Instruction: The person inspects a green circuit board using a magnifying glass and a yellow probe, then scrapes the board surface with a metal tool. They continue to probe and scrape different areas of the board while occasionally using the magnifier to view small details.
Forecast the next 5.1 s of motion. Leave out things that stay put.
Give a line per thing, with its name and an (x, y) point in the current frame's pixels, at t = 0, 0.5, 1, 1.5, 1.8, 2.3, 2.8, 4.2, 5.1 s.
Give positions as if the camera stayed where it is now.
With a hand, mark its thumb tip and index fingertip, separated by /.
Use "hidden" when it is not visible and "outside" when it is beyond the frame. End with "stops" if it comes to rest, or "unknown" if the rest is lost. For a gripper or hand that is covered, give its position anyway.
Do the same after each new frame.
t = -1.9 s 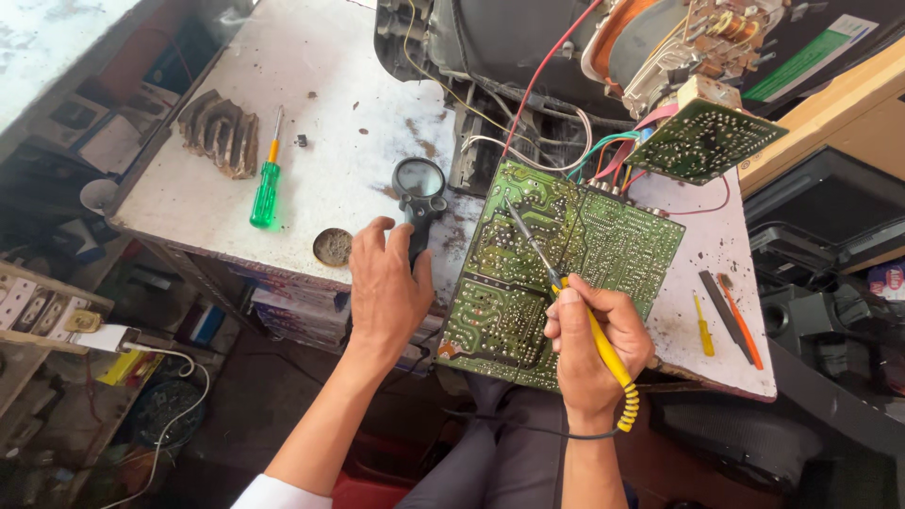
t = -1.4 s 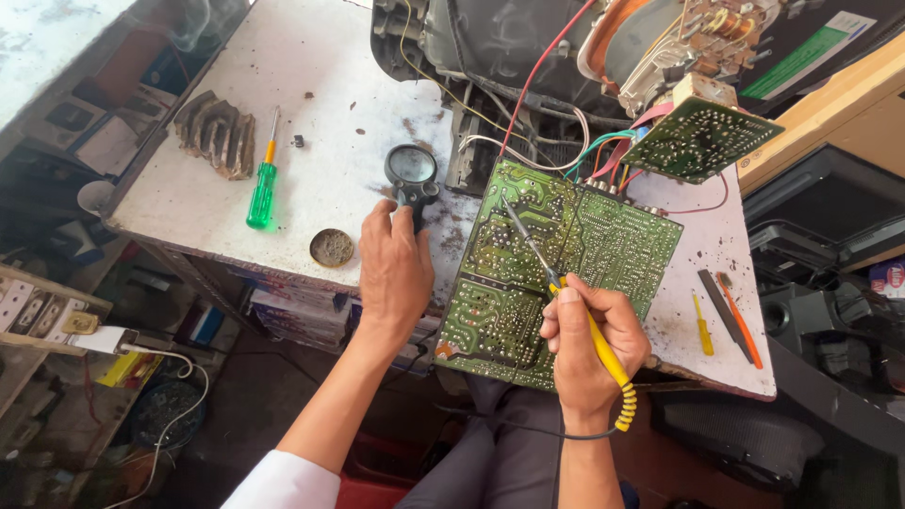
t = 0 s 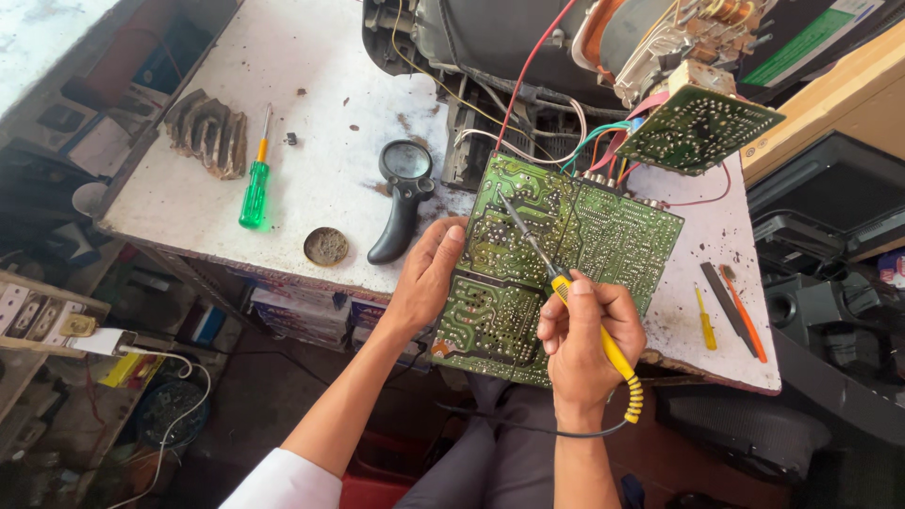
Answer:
yellow-handled soldering iron: (568, 294) (698, 375) (706, 434) (720, 429) (581, 325) (550, 285) (545, 285) (548, 286) (706, 442)
left hand: (458, 232)/(473, 226) (451, 237)/(458, 235) (436, 236)/(449, 251) (438, 239)/(434, 252) (456, 235)/(473, 239) (461, 232)/(476, 240) (461, 233)/(475, 239) (462, 234)/(475, 238) (429, 235)/(440, 251)
right hand: (582, 285)/(573, 284) (722, 379)/(703, 394) (733, 446)/(710, 446) (749, 442)/(725, 434) (594, 332)/(595, 319) (552, 285)/(553, 275) (545, 288)/(547, 276) (553, 284)/(550, 277) (730, 452)/(709, 449)

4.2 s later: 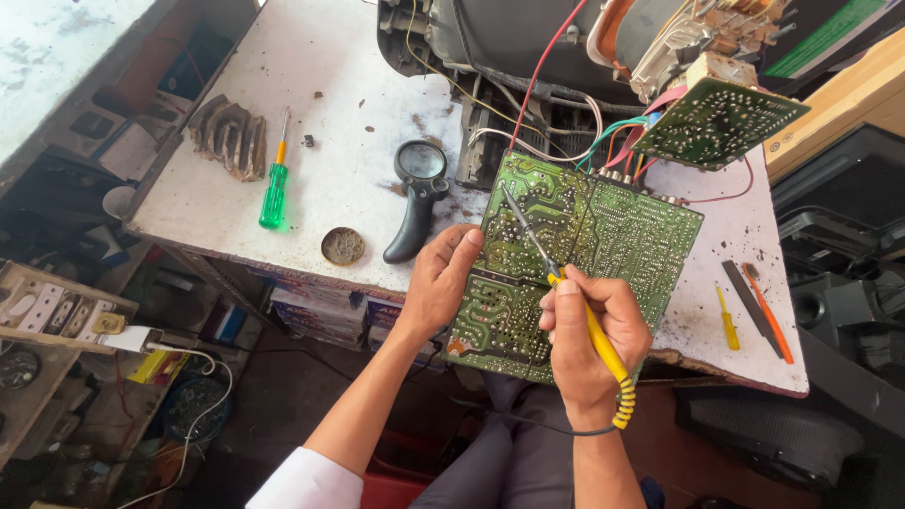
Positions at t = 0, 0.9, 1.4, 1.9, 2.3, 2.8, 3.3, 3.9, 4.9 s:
yellow-handled soldering iron: (563, 286) (729, 447) (748, 464) (681, 408) (657, 390) (657, 382) (699, 355) (734, 386) (728, 394)
left hand: (475, 234)/(489, 238) (443, 235)/(454, 251) (442, 230)/(441, 252) (459, 232)/(481, 240) (463, 235)/(483, 240) (460, 237)/(481, 240) (457, 239)/(476, 236) (453, 238)/(472, 242) (450, 237)/(468, 242)
right hand: (568, 284)/(565, 276) (755, 457)/(732, 455) (776, 472)/(762, 471) (704, 420)/(701, 401) (681, 397)/(672, 387) (673, 385)/(669, 377) (715, 363)/(713, 358) (757, 391)/(748, 396) (748, 403)/(740, 399)

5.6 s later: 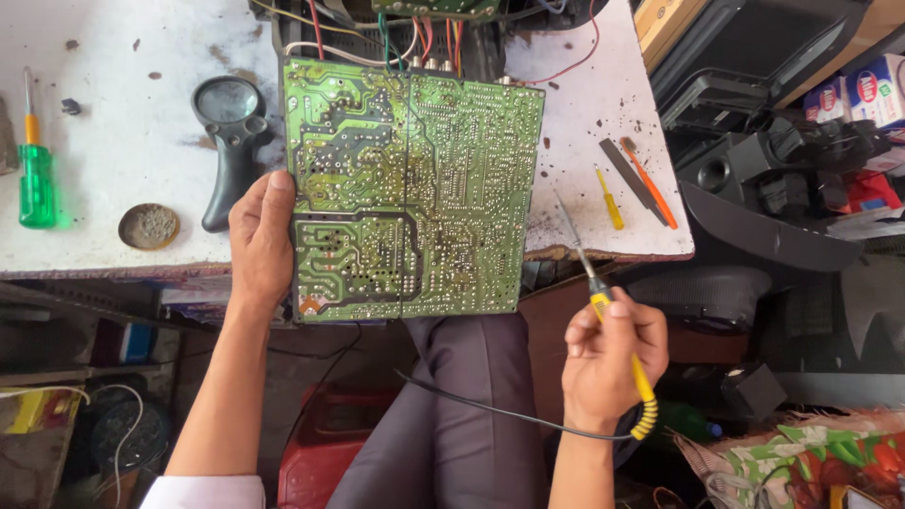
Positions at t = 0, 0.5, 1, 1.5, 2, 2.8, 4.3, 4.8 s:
yellow-handled soldering iron: (601, 301) (575, 333) (533, 350) (500, 357) (493, 356) (498, 352) (507, 349) (611, 321)
right hand: (621, 306)/(615, 302) (592, 332)/(591, 335) (543, 354)/(545, 346) (504, 363)/(506, 352) (497, 366)/(501, 354) (512, 359)/(509, 349) (523, 346)/(517, 341) (634, 322)/(617, 328)

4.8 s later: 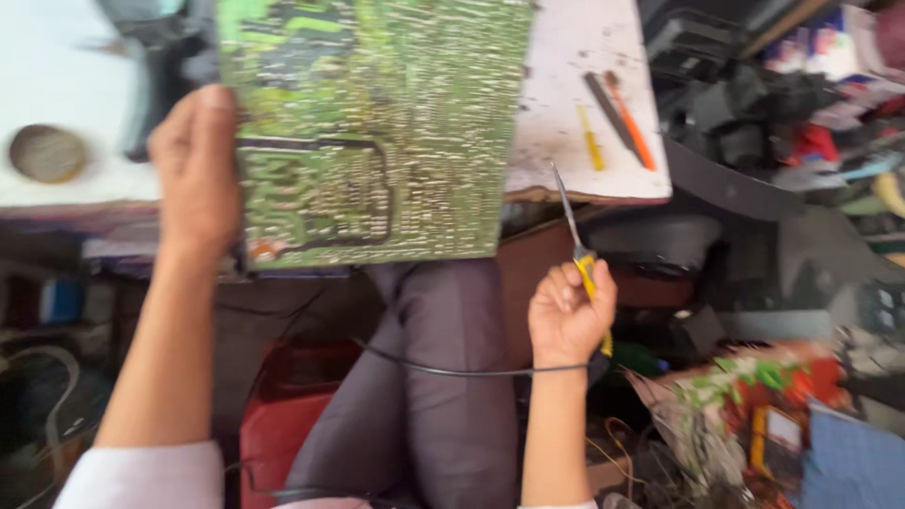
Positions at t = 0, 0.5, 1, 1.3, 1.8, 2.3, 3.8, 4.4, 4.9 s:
yellow-handled soldering iron: (585, 266) (604, 265) (489, 314) (474, 304) (471, 304) (476, 301) (583, 258) (589, 253) (595, 275)
left hand: (214, 92)/(247, 119) (209, 100)/(249, 120) (228, 91)/(270, 103) (229, 89)/(276, 101) (228, 89)/(275, 101) (230, 90)/(276, 100) (233, 91)/(276, 99) (209, 107)/(250, 115) (229, 97)/(254, 110)
right hand: (607, 266)/(590, 273) (624, 265)/(608, 265) (501, 320)/(503, 310) (484, 311)/(484, 300) (479, 312)/(480, 301) (488, 307)/(486, 297) (606, 256)/(584, 272) (608, 251)/(590, 257) (620, 270)/(600, 282)

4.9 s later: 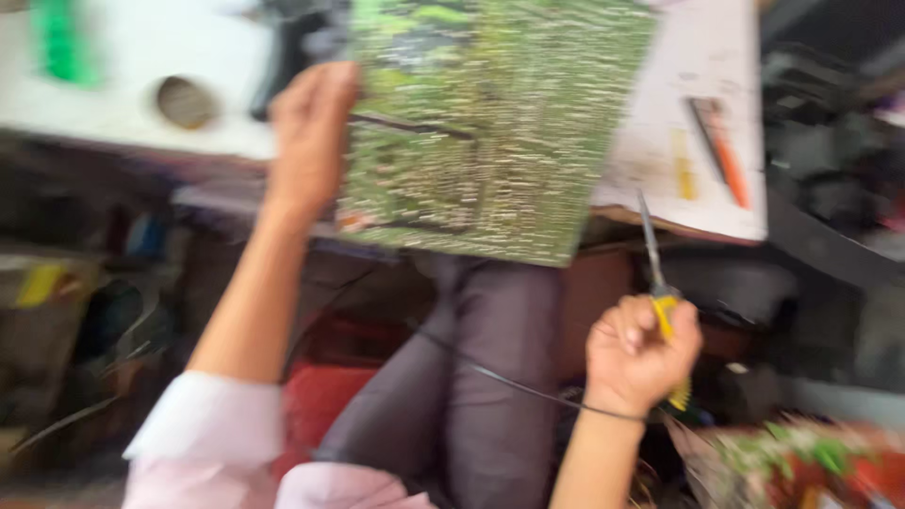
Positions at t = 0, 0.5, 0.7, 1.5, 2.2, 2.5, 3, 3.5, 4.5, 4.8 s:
yellow-handled soldering iron: (665, 308) (527, 318) (513, 315) (508, 270) (266, 123) (254, 124) (510, 218) (598, 320) (620, 313) (622, 313)
left hand: (342, 75)/(358, 90) (361, 65)/(391, 73) (364, 65)/(391, 75) (349, 103)/(354, 75) (339, 272)/(345, 251) (342, 278)/(353, 265) (357, 293)/(368, 293) (375, 277)/(381, 291) (412, 285)/(422, 285) (358, 239)/(365, 243)
right hand: (693, 308)/(668, 317) (540, 321)/(542, 310) (525, 318)/(526, 308) (521, 269)/(523, 263) (232, 108)/(251, 110) (217, 103)/(238, 109) (535, 214)/(524, 210) (619, 324)/(613, 323) (647, 313)/(624, 327) (646, 314)/(625, 327)

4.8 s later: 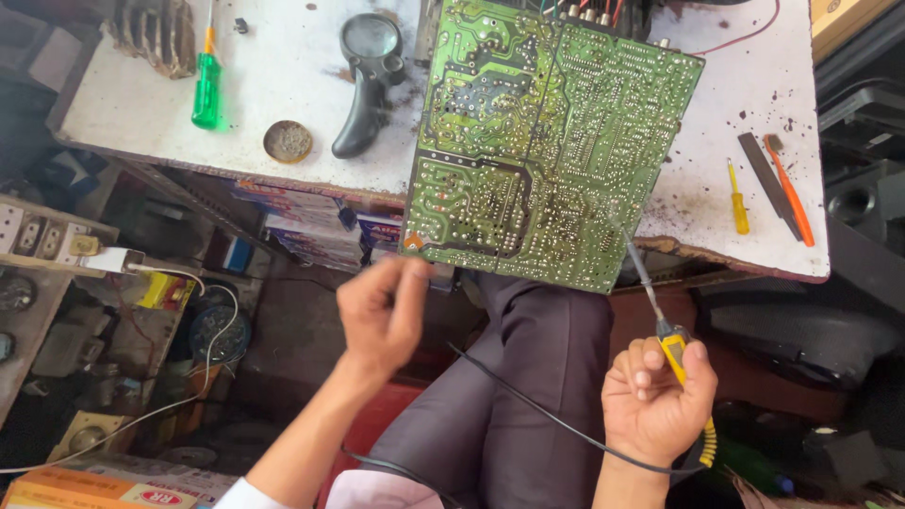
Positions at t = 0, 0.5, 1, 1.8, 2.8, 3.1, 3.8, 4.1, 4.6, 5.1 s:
yellow-handled soldering iron: (673, 346) (688, 368) (710, 383) (677, 387) (636, 365) (624, 364) stops
black magnifying glass: (371, 79) (369, 82) (330, 111) (561, 308) (577, 318) stops
left hand: (418, 260)/(424, 264) (384, 126)/(345, 93) (365, 157)/(341, 141) (559, 333)/(547, 316) (571, 345)/(553, 329) stops
right hand: (700, 349)/(676, 362) (715, 377)/(705, 374) (737, 391)/(720, 394) (704, 390)/(677, 400) (655, 370)/(647, 363) (641, 370)/(638, 360) (636, 370)/(635, 360) (641, 372)/(638, 362) stops

